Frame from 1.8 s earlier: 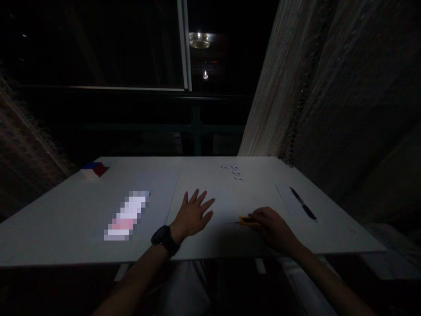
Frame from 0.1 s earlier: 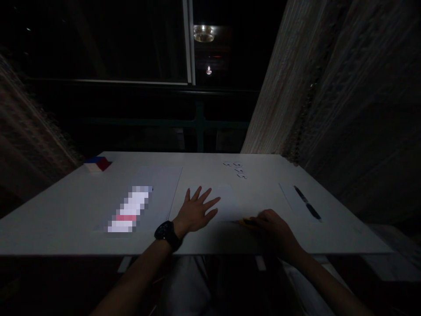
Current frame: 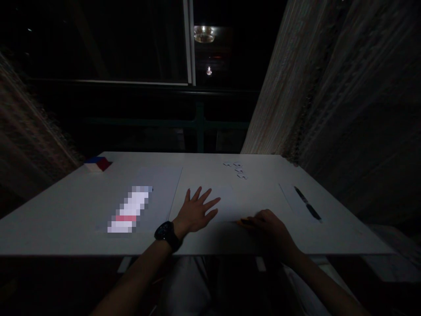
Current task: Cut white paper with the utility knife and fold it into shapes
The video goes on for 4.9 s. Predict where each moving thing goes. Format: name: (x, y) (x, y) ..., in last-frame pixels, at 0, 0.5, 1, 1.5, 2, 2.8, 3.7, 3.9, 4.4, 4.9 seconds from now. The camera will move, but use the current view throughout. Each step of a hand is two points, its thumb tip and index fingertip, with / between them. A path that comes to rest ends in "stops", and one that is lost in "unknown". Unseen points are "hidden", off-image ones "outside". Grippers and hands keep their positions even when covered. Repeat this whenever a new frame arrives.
yellow utility knife: (249, 222) (242, 224) (241, 224) (242, 225) (238, 225) (232, 224) (228, 225) (227, 226) stops
right hand: (253, 226)/(248, 221) (248, 227)/(246, 225) (245, 229)/(244, 226) (250, 230)/(244, 223) unknown

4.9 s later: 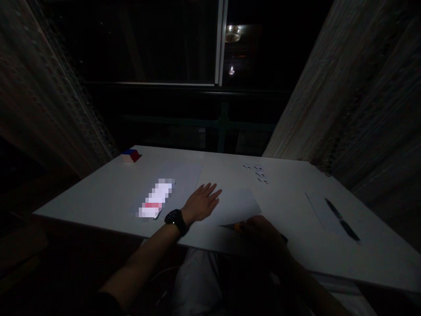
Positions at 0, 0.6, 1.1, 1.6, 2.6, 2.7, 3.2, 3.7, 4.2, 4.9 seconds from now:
yellow utility knife: (241, 227) (235, 225) (233, 227) (231, 227) (228, 227) (227, 228) (220, 240) (319, 202) (316, 202) (328, 216)
right hand: (245, 228)/(242, 229) (232, 226)/(229, 225) (236, 230)/(231, 223) unknown

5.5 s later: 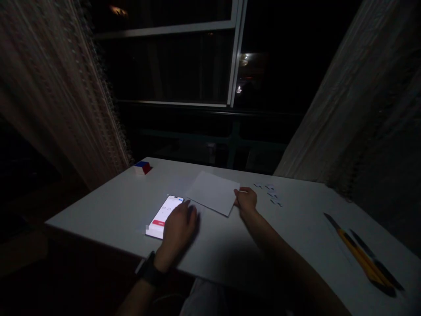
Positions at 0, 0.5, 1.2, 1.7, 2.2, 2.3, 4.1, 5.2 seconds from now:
white paper piece: (226, 206) (211, 195) (208, 193) (200, 202) (191, 199) stops
smartphone with lit screen: (164, 216) (164, 216) (164, 216) (171, 209) stops
left hand: (195, 209)/(190, 202) (210, 227)/(209, 215) (190, 215)/(181, 202) (176, 217)/(166, 201) (176, 213)/(164, 202) (176, 213)/(165, 202) (243, 196)/(238, 196) (240, 199)/(239, 198)

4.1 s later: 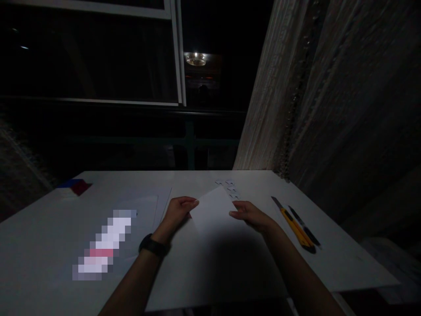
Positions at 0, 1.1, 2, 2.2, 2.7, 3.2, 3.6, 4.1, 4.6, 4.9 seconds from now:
white paper sheet: (214, 219) (218, 221) (223, 221) (224, 228) (218, 214) (210, 213) (214, 214) (213, 212) (217, 218) (218, 215)
left hand: (199, 201)/(197, 201) (198, 204)/(199, 203) (199, 215)/(203, 213) (198, 214)/(203, 206) (197, 198)/(201, 201) (204, 204)/(199, 206) (211, 208)/(205, 195) (205, 204)/(204, 193) (208, 206)/(208, 198) (208, 206)/(208, 199)
right hand: (233, 217)/(226, 212) (237, 213)/(229, 207) (242, 215)/(233, 209) (242, 219)/(233, 212) (228, 209)/(221, 201) (222, 215)/(218, 195) (216, 215)/(221, 196) (212, 203)/(216, 190) (215, 200)/(220, 189) (216, 199)/(221, 188)

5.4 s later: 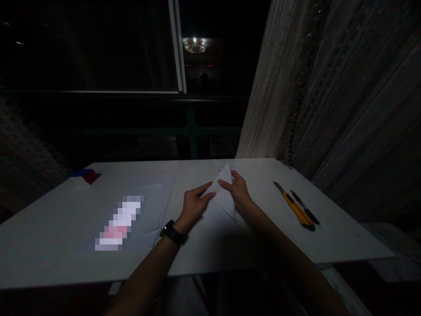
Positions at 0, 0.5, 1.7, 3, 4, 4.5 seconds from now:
white paper sheet: (222, 197) (224, 197) (215, 184) (222, 185) stops
left hand: (215, 193)/(212, 183) (214, 192)/(213, 184) (205, 185)/(204, 176) (213, 174)/(210, 166) (213, 178)/(209, 169) (213, 178)/(208, 169)
right hand: (221, 182)/(226, 173) (225, 177)/(225, 173) (211, 157)/(211, 147) (214, 155)/(215, 143) stops

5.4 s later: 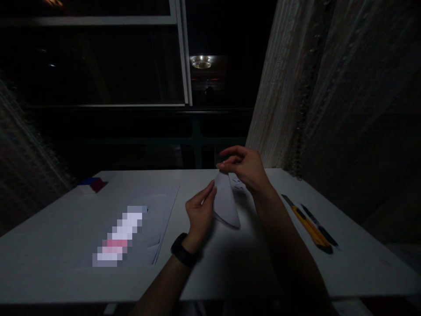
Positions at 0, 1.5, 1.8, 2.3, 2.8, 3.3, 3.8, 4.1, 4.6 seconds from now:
left hand: (216, 191)/(213, 182) (218, 193)/(214, 184) (219, 193)/(214, 183) (214, 190)/(210, 181) (215, 191)/(211, 183) (212, 188)/(207, 181) (208, 186)/(203, 179) (209, 189)/(206, 182) (215, 189)/(216, 194)
right hand: (217, 166)/(221, 156) (219, 164)/(221, 153) (219, 161)/(222, 155) (216, 166)/(219, 153) (216, 168)/(217, 157) (212, 170)/(217, 176) (212, 172)/(216, 183) (215, 178)/(219, 187) (222, 184)/(225, 194)

